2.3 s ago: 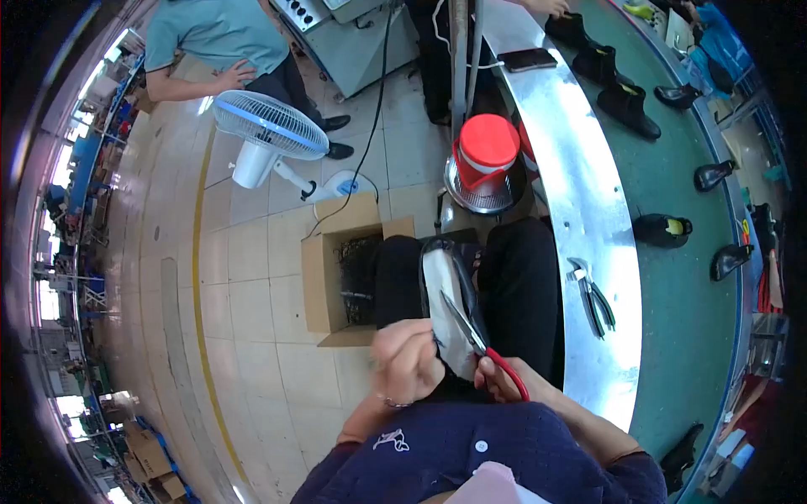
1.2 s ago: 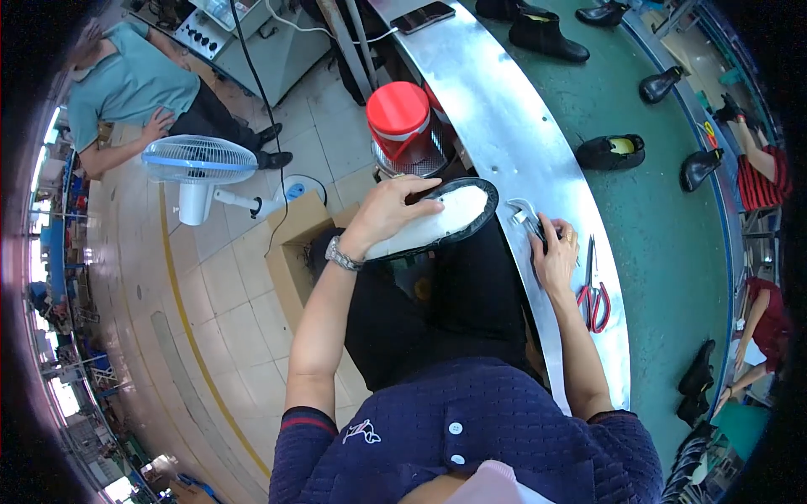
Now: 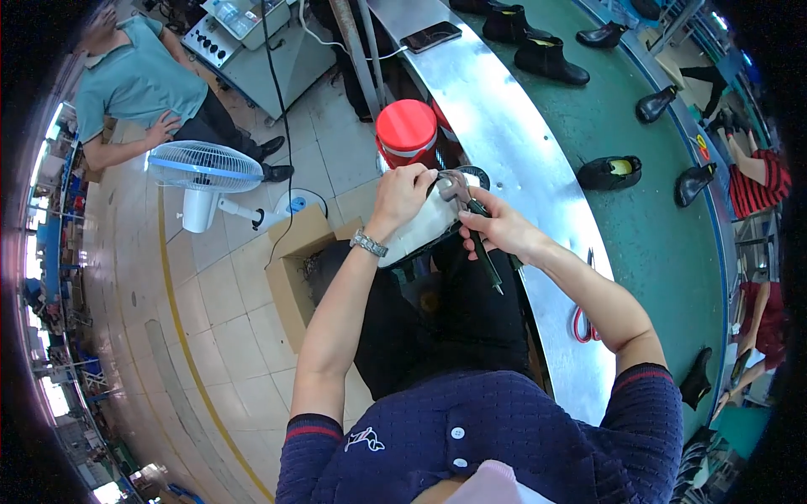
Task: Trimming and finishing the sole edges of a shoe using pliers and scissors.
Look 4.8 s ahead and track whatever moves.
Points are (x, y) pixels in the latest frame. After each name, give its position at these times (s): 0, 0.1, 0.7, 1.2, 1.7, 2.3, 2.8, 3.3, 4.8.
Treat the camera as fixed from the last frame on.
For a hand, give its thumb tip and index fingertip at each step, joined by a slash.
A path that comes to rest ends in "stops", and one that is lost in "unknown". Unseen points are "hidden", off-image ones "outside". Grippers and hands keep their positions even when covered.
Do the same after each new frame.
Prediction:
green-handled lasting pliers: (473, 214) (472, 215) (462, 206) (453, 183) (309, 200) (264, 259) (258, 269) (265, 264) (246, 273)
left hand: (435, 172)/(429, 175) (437, 180)/(429, 177) (453, 248)/(431, 193) (458, 244)/(443, 203) (458, 237)/(437, 202) (461, 235)/(443, 204) (465, 236)/(448, 209) (430, 245)/(414, 207) (409, 255)/(387, 216)
right hand: (459, 217)/(451, 201) (462, 217)/(454, 199) (475, 243)/(467, 202) (503, 234)/(481, 198) (482, 190)/(477, 147) (484, 200)/(475, 155) (484, 220)/(469, 177) (477, 224)/(456, 179) (426, 231)/(417, 173)

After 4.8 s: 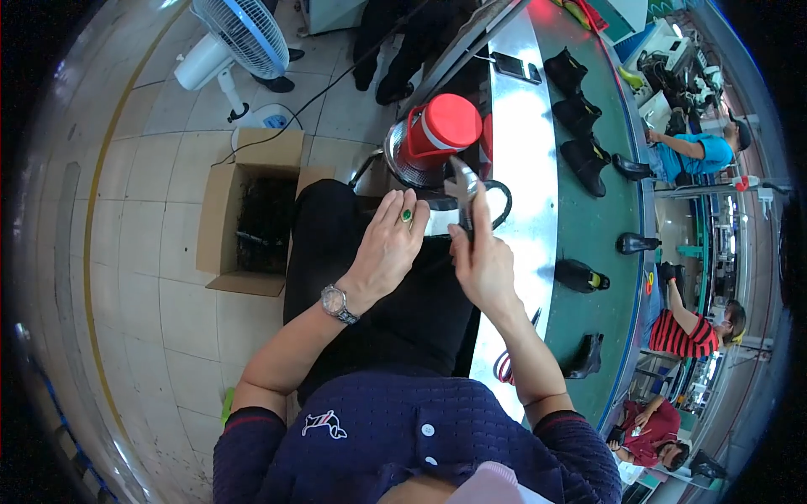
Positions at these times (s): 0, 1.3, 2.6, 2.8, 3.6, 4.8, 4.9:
green-handled lasting pliers: (465, 202) (384, 288) (394, 209) (399, 232) (395, 270) (356, 301) (360, 297)
black ankle boot with white insole: (438, 212) (382, 265) (379, 265) (383, 264) (383, 266) (386, 260) (389, 260)
left hand: (411, 239)/(421, 195) (355, 292)/(347, 264) (378, 248)/(377, 225) (382, 259)/(380, 229) (344, 255)/(362, 237) (376, 309)/(359, 252) (375, 311)/(359, 252)
right hand: (455, 231)/(483, 180) (417, 311)/(379, 269) (417, 240)/(384, 188) (420, 257)/(388, 211) (423, 297)/(390, 250) (393, 312)/(345, 277) (394, 310)/(346, 278)

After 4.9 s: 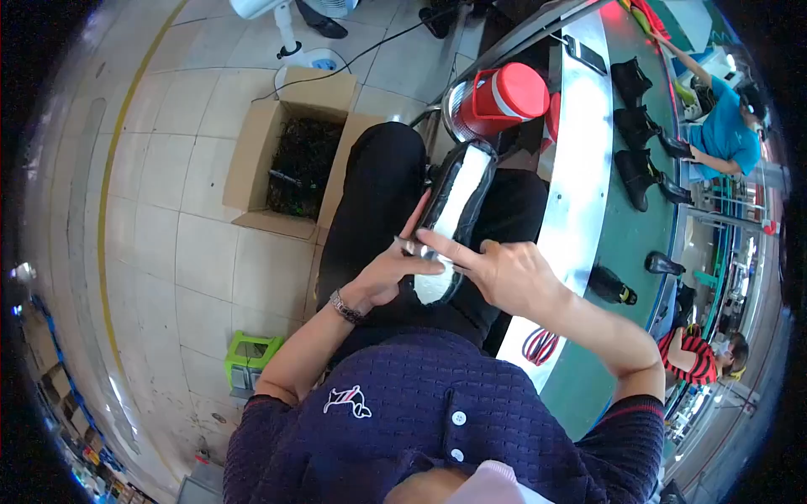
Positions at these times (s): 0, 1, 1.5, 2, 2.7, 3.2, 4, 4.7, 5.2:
green-handled lasting pliers: (431, 253) (414, 277) (540, 208) (527, 227) (532, 253) (495, 303) (498, 294) (502, 290) (509, 288)
black ankle boot with white insole: (454, 220) (445, 214) (442, 221) (451, 224) (452, 213) (454, 257) (462, 259) (467, 244) (469, 243)
left hand: (435, 271)/(422, 207) (436, 302)/(436, 288) (432, 185)/(436, 184) (433, 176)/(462, 196) (442, 280)/(429, 172) (480, 239)/(458, 206) (488, 234)/(469, 232) (494, 214)/(478, 219) (493, 216)/(476, 220)
right hand: (460, 273)/(424, 231) (466, 290)/(411, 258) (517, 246)/(544, 181) (498, 257)/(524, 198) (514, 271)/(513, 253) (484, 294)/(475, 323) (484, 296)/(503, 321) (483, 290)/(504, 319) (488, 270)/(501, 313)

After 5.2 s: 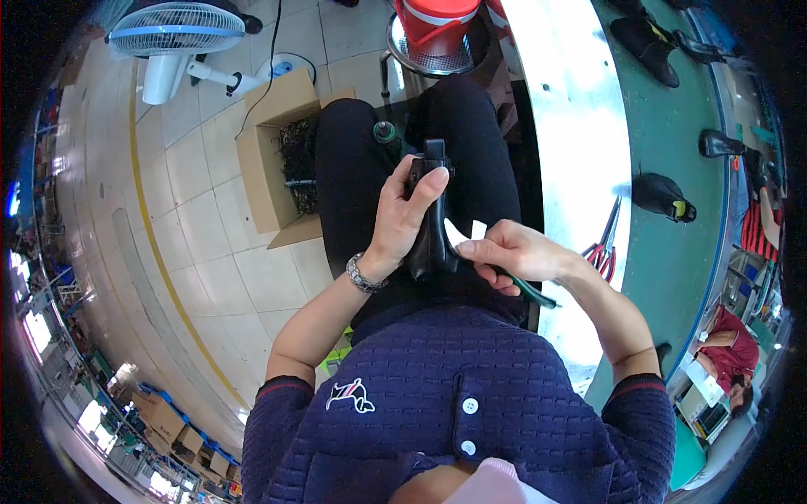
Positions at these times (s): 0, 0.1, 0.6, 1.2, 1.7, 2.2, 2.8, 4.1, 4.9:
green-handled lasting pliers: (488, 260) (482, 243) (574, 187) (579, 199) stops
black ankle boot with white insole: (431, 214) (428, 215) (462, 201) (491, 219) (494, 213) (492, 219) (438, 194) (424, 197) (428, 193)
left hand: (442, 174)/(437, 180) (441, 173)/(436, 179) (469, 190)/(450, 161) (512, 225)/(478, 184) (508, 213)/(474, 177) (505, 211)/(472, 179) (430, 177)/(437, 151) (427, 245)/(401, 171) (460, 243)/(412, 171)
right hand: (460, 242)/(501, 282) (461, 247)/(506, 276) (579, 200)/(582, 175) (511, 239)/(524, 225) (504, 225)/(522, 213) (501, 225)/(524, 217) (456, 221)/(457, 176) (418, 199)/(422, 153) (409, 177)/(419, 132)

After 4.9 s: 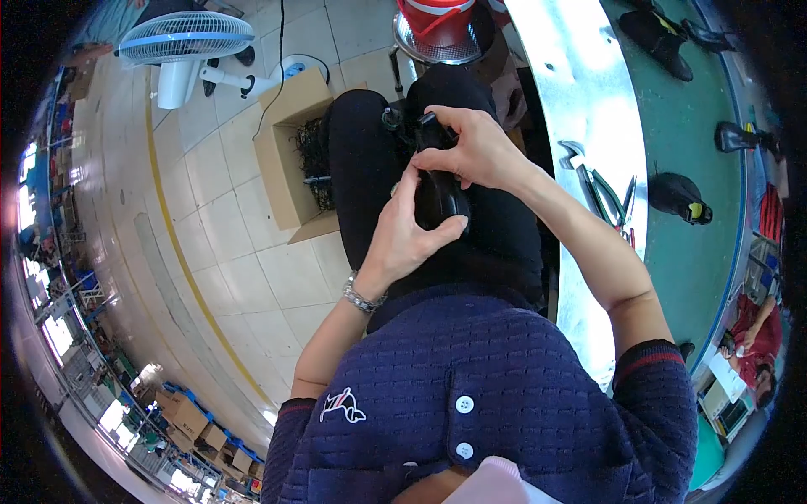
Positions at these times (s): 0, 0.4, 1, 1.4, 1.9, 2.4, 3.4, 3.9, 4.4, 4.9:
green-handled lasting pliers: (588, 180) (588, 180) (588, 180) (588, 180) (588, 180) (588, 180) (584, 166) (582, 160) (552, 145) (345, 87)
black ankle boot with white insole: (439, 179) (443, 176) (477, 108) (615, 124) (684, 146) stops
black ankle boot with white insole: (678, 198) (678, 198) (678, 198) (678, 198) (674, 195) (695, 212) (483, 126) (363, 169) (405, 170) (419, 161)
left hand: (469, 224)/(421, 157) (461, 243)/(421, 149) (509, 199)/(465, 81) (596, 359)/(655, 291) (636, 467)/(675, 467) (589, 218)/(604, 198) (474, 187)/(457, 86) (358, 201)/(356, 191) (400, 144)/(388, 134) (371, 105)/(356, 77)
right hand: (416, 160)/(425, 118) (478, 110)/(448, 122) (502, 215)/(520, 119) (630, 174)/(642, 155) (687, 201)/(703, 203) (724, 222)/(717, 227) (518, 37)/(504, 53) (578, 177)/(592, 153) (560, 146)/(551, 129) (442, 136)/(430, 89)

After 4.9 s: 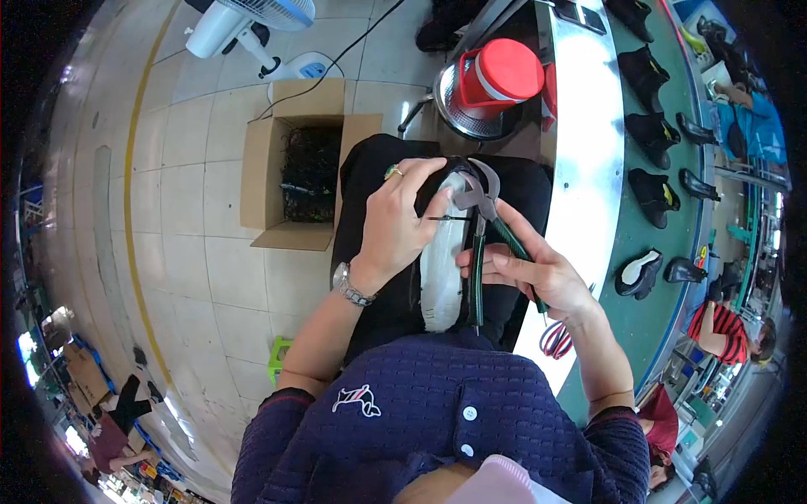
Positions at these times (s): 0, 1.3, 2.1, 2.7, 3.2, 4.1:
red-handled scissors: (559, 334) (559, 334) (559, 334) (567, 321) (538, 309) (469, 295)
green-handled lasting pliers: (488, 220) (482, 183) (564, 248) stops
left hand: (441, 193)/(440, 160) (421, 181)/(431, 165) (410, 189)/(447, 151) (414, 185)/(441, 155) (432, 219)/(439, 188) (410, 199)/(419, 197)
right hand: (498, 255)/(493, 200) (491, 214)/(493, 143) (551, 261)/(577, 238) (555, 335)/(570, 333) (549, 360)/(509, 321) (463, 304)/(444, 329)

